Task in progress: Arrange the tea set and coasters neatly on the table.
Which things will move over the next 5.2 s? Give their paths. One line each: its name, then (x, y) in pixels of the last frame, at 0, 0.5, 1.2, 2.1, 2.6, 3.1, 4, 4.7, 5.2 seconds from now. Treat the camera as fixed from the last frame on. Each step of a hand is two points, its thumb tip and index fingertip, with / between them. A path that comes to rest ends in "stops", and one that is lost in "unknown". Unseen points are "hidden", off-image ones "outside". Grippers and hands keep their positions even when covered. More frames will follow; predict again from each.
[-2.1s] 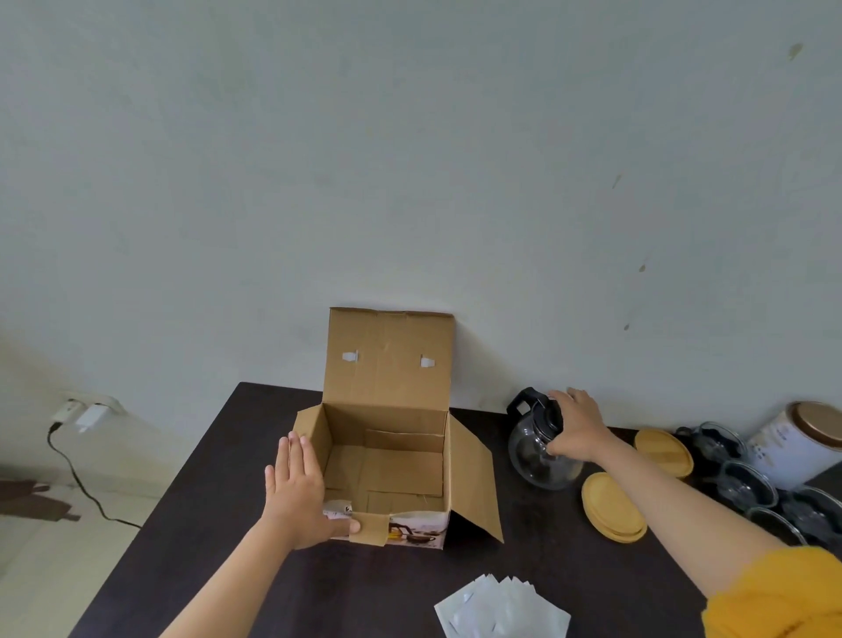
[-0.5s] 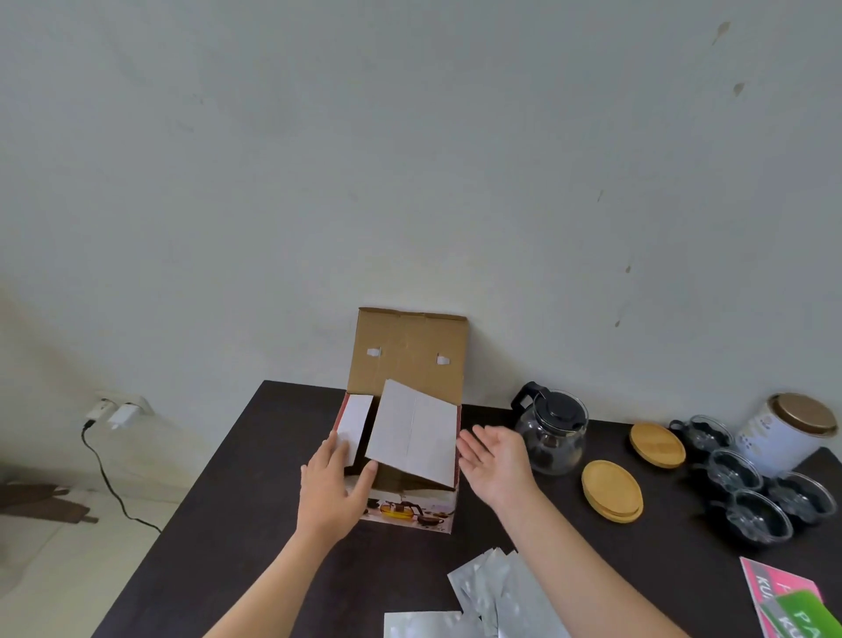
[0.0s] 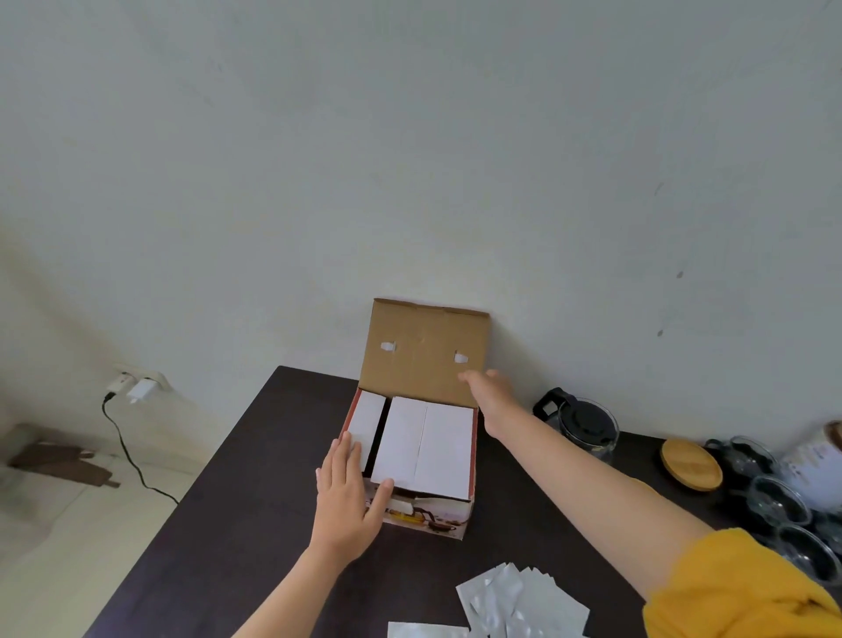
red cardboard box: (417, 454) (401, 454) (399, 453) stops
left hand: (389, 476)/(358, 436) (393, 497)/(329, 422) (348, 476)/(329, 432) (352, 467)/(329, 437) (347, 463)/(328, 436) (348, 465)/(328, 437) (360, 467)/(311, 435) (357, 467)/(312, 425) (357, 458)/(327, 431)
right hand: (461, 377)/(467, 377) (427, 480)/(471, 388) (432, 478)/(448, 428) (431, 475)/(450, 445) stops

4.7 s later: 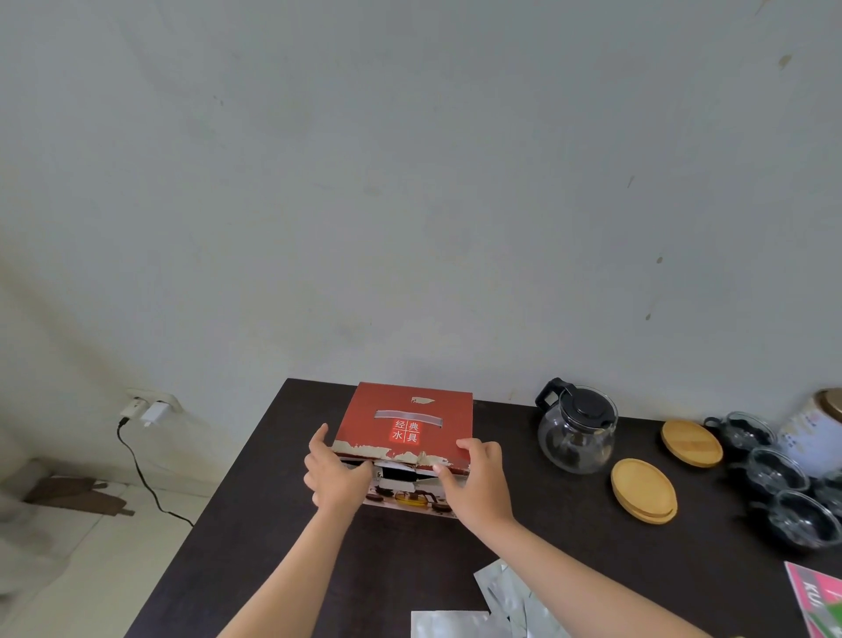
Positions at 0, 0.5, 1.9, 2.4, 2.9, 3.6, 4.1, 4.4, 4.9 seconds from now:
red cardboard box: (407, 446) (406, 447) (406, 445) (462, 418) (466, 405) (459, 404) stops
round wooden coaster: (643, 488) (643, 488) (643, 488) (643, 488) (643, 488) (651, 476) (634, 479) (659, 470) (703, 493)
left hand: (370, 464)/(325, 428) (370, 456)/(340, 433) (362, 458)/(334, 443) (424, 423)/(403, 405) (423, 421)/(418, 413) (566, 498)/(534, 479) (604, 494)/(542, 479) stops
right hand: (437, 462)/(457, 437) (436, 463)/(457, 440) (401, 469)/(464, 419) (463, 443)/(508, 397) (487, 426)/(511, 383) (621, 497)/(619, 474) (620, 495)/(640, 449) (645, 491)/(655, 441) (691, 520)/(688, 466)

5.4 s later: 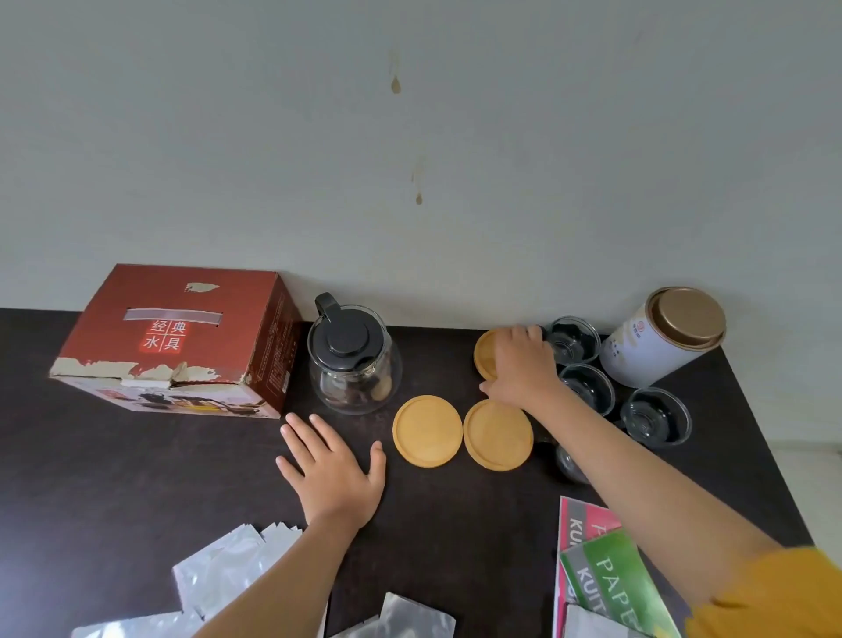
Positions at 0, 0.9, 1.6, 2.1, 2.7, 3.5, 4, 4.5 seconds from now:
round wooden coaster: (493, 354) (425, 350) (436, 365) stops
glass cup with black handle: (572, 342) (572, 342) (572, 340) (566, 338) (476, 333) (440, 341) stops
glass cup with black handle: (587, 389) (587, 389) (587, 389) (587, 389) (587, 389) (587, 389) (577, 388) (557, 361)
right hand: (479, 383)/(499, 338) (406, 381)/(432, 342) (517, 345)/(543, 323) (542, 345)/(587, 320) (454, 350)/(487, 302) (437, 359)/(478, 311) (551, 402)/(602, 351) (533, 380)/(569, 341)

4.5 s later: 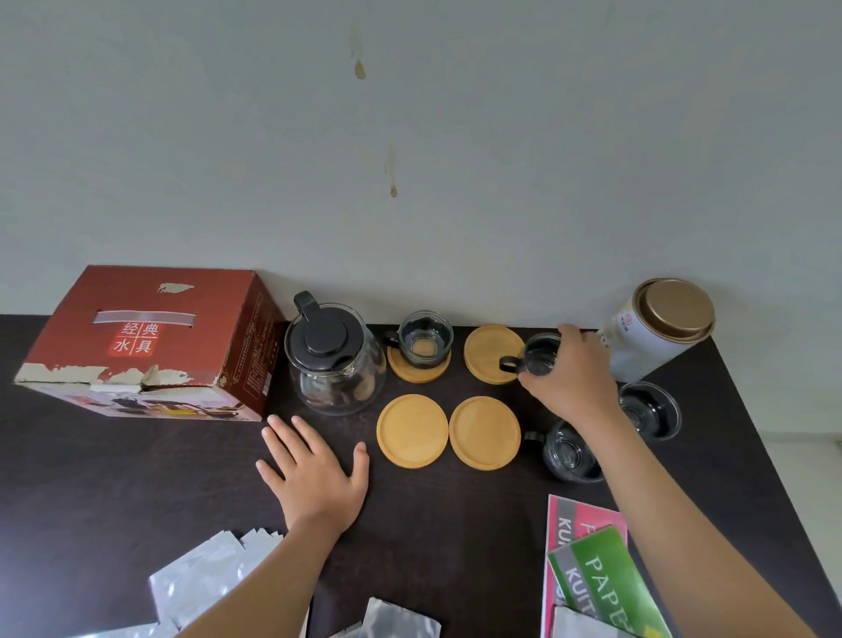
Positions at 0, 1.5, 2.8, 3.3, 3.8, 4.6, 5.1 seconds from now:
glass cup with black handle: (543, 357) (502, 344) stops
glass cup with black handle: (572, 453) (576, 449) (454, 428) (418, 426) stops
right hand: (519, 376)/(556, 336) (544, 463)/(590, 427) (417, 445)/(475, 411) (383, 443)/(442, 411) (424, 464)/(491, 423) (592, 410)/(680, 428) (584, 403)/(655, 418)

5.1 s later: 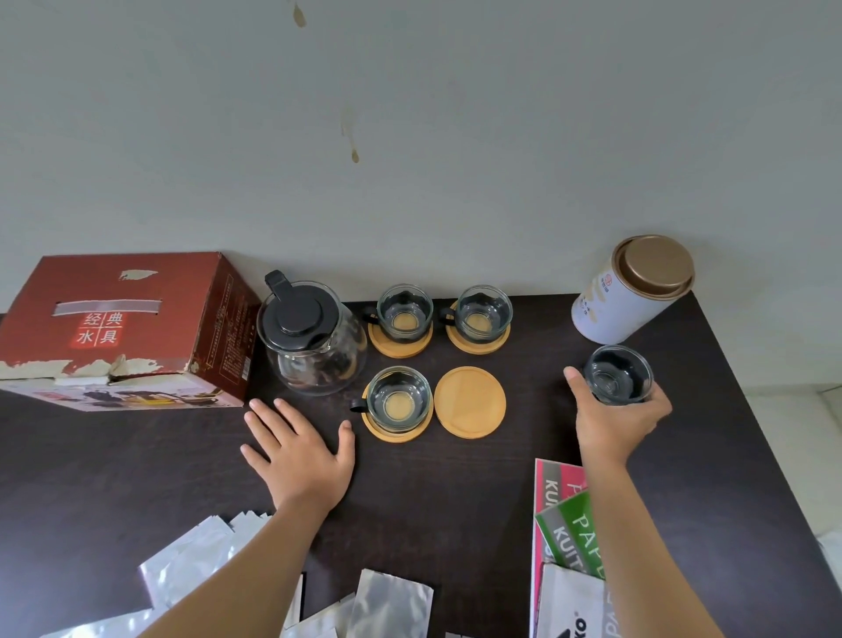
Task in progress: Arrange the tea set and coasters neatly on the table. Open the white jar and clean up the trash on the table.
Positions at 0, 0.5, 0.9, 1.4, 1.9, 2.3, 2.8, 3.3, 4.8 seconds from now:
glass cup with black handle: (618, 376) (563, 384) (484, 391) (481, 391) (478, 391) (480, 390) (494, 391) stops
white cylindrical jar: (622, 299) (622, 299) (622, 299) (622, 299) (622, 299) (622, 299) (622, 299) (622, 299) (589, 295)
round gold jar lid: (655, 264) (655, 264) (655, 264) (655, 264) (655, 264) (655, 264) (655, 264) (655, 264) (610, 391)
left hand: (343, 425)/(279, 408) (342, 424)/(278, 409) (343, 425)/(278, 406) (342, 423)/(278, 407) (342, 423)/(278, 407) (343, 423)/(278, 407) (346, 423)/(278, 406) (408, 422)/(379, 390) (620, 319)/(563, 266)
right hand: (566, 367)/(637, 377) (523, 376)/(568, 370) (443, 397)/(507, 379) (439, 433)/(518, 383) (439, 430)/(503, 387) (444, 428)/(505, 388) (461, 440)/(545, 393) (560, 425)/(625, 370) (596, 409)/(640, 375)

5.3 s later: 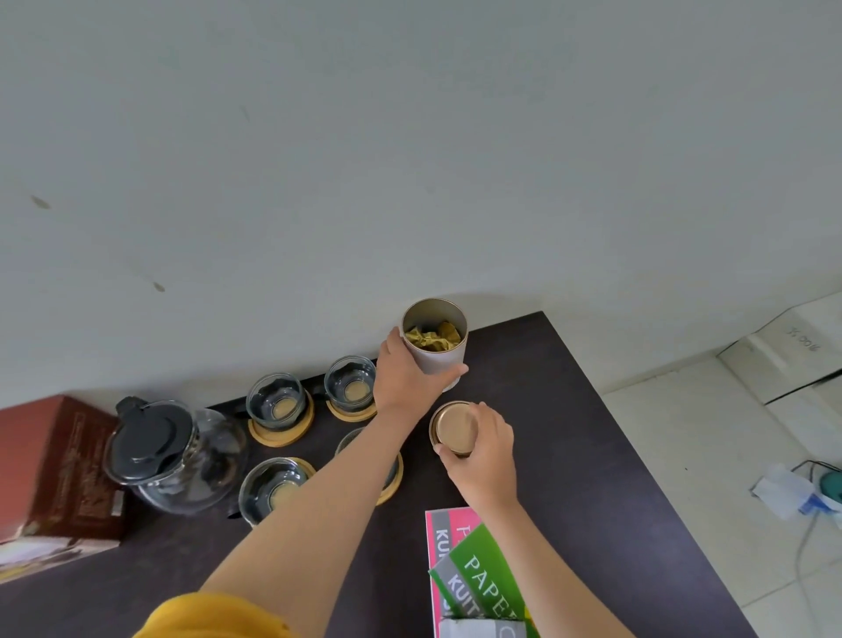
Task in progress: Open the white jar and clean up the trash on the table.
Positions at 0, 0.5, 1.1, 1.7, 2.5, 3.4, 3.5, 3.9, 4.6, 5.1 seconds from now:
left hand: (466, 366)/(405, 326) (399, 459)/(327, 426) outside outside outside outside outside outside outside outside
right hand: (437, 445)/(472, 402) (423, 508)/(456, 463) outside outside outside outside outside outside outside outside

